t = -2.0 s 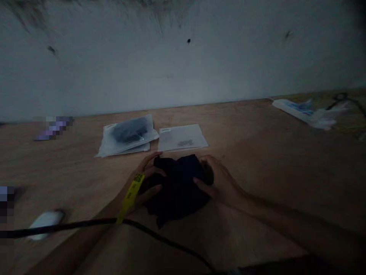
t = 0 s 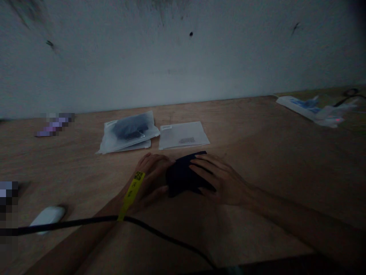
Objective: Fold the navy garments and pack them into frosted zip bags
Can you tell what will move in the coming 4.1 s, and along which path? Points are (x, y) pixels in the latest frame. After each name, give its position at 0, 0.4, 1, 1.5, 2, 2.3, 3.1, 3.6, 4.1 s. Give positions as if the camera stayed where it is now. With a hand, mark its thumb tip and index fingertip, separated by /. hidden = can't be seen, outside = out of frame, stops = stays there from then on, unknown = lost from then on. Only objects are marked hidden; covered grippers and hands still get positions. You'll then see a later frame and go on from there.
navy garment: (186, 174) (179, 201) (178, 203) (179, 209) (184, 211) (185, 199) (192, 196) (194, 194) (196, 174)
frosted zip bag: (184, 135) (184, 135) (184, 150) (182, 149) (186, 152) (190, 153) (188, 156) (187, 157) (188, 159)
left hand: (166, 185)/(173, 162) (169, 165)/(175, 149) (162, 163)/(170, 159) (164, 167)/(172, 162) (168, 171)/(177, 162) (172, 176)/(182, 166) (175, 187)/(188, 176) (181, 193)/(191, 177) (182, 193)/(200, 182)
right hand: (200, 185)/(190, 166) (197, 207)/(187, 201) (196, 204)/(187, 202) (199, 202)/(185, 197) (203, 195)/(187, 193) (202, 187)/(188, 183) (208, 179)/(192, 171) (198, 186)/(187, 183) (206, 173)/(194, 168)

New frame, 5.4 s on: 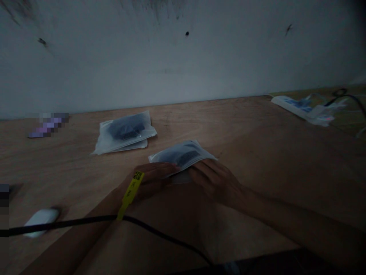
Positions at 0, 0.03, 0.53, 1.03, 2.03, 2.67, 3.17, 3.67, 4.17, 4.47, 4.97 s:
navy garment: (184, 157) (184, 157) (184, 159) (184, 160) (180, 159) (180, 157) (182, 164) (148, 141) (126, 126) (126, 126) (122, 128)
frosted zip bag: (183, 157) (183, 157) (184, 160) (186, 160) (180, 161) (179, 160) (180, 164) (147, 142) (125, 127) (124, 129) (120, 132)
left hand: (167, 180)/(177, 172) (166, 180)/(177, 175) (166, 178)/(181, 164) (171, 180)/(187, 168) (159, 180)/(178, 175) (161, 193)/(173, 163) (161, 168)/(179, 158) unknown
right hand: (195, 178)/(187, 173) (197, 175)/(189, 172) (192, 187)/(185, 183) (167, 202)/(165, 197) (206, 177)/(208, 181) (207, 169)/(205, 169) (200, 188)/(200, 186) (198, 185)/(189, 170) (197, 182)/(188, 172) (195, 183)/(186, 162) (196, 184)/(188, 162)

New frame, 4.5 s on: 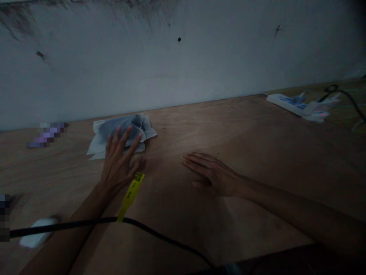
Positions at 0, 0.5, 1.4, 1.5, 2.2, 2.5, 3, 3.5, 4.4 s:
navy garment: (120, 132) (116, 135) (116, 135) (116, 135) (123, 139) (157, 156) (171, 161) (173, 164) (172, 164)
frosted zip bag: (119, 135) (115, 139) (115, 139) (115, 139) (120, 142) (156, 159) (169, 162) stops
left hand: (144, 156)/(143, 136) (173, 189)/(182, 168) (170, 184)/(177, 166) (170, 184)/(177, 166) (139, 151)/(135, 135) (164, 172)/(162, 152) (164, 175)/(179, 164) (169, 178)/(184, 167) (178, 190)/(185, 185)
right hand: (194, 185)/(184, 164) (194, 186)/(186, 164) (194, 185)/(187, 164) (194, 185)/(186, 164) (194, 186)/(186, 164) (194, 185)/(186, 164) (198, 183)/(196, 176) (197, 183)/(196, 186) (197, 186)/(197, 187)

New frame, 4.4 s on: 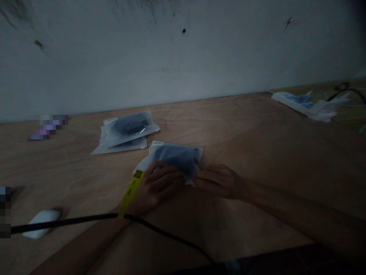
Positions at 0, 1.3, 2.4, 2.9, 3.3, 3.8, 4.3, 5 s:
navy garment: (176, 160) (184, 156) (184, 154) (185, 156) (188, 167) (185, 198) (190, 175) (196, 181)
frosted zip bag: (173, 161) (184, 157) (185, 156) (185, 156) (188, 158) (188, 155) (183, 136) (183, 136)
left hand: (180, 186)/(187, 182) (156, 178)/(159, 176) (165, 172)/(168, 170) (172, 174)/(174, 171) (175, 182)/(180, 161) (172, 174)/(178, 159) (166, 168)/(174, 152) (170, 183)/(175, 152)
right hand: (199, 183)/(199, 184) (211, 173)/(216, 177) (200, 185)/(187, 177) (193, 187)/(186, 170) (194, 191)/(191, 181) (197, 219)/(190, 214) (202, 181)/(193, 163) (211, 149)/(209, 134)

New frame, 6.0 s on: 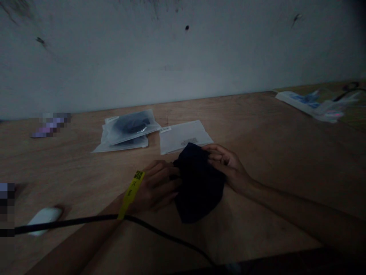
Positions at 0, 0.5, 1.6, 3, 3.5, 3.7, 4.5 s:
navy garment: (197, 182) (194, 184) (187, 165) (192, 200) (189, 185) (190, 181) (191, 177)
left hand: (177, 193)/(184, 183) (170, 180)/(181, 174) (141, 166)/(147, 160) (125, 191)/(143, 190) (159, 185)/(166, 160) (165, 201)/(174, 168) unknown
right hand: (208, 160)/(202, 151) (200, 181)/(193, 157) (227, 154)/(224, 131) (238, 168)/(221, 175) (214, 187)/(203, 156) (217, 191)/(203, 157) (213, 192)/(199, 160)

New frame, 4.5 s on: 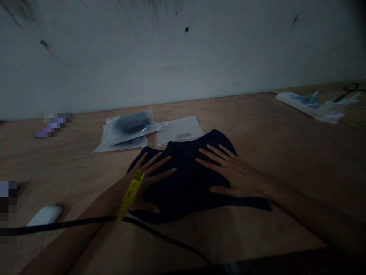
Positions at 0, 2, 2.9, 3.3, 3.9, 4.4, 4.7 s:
navy garment: (190, 177) (189, 180) (183, 171) (183, 169) (186, 164) stops
right hand: (212, 192)/(198, 161) (235, 175)/(223, 171) (223, 149)/(222, 136) (227, 142)/(227, 134) (232, 151)/(219, 134) (222, 158)/(211, 140) (216, 161)/(207, 150)

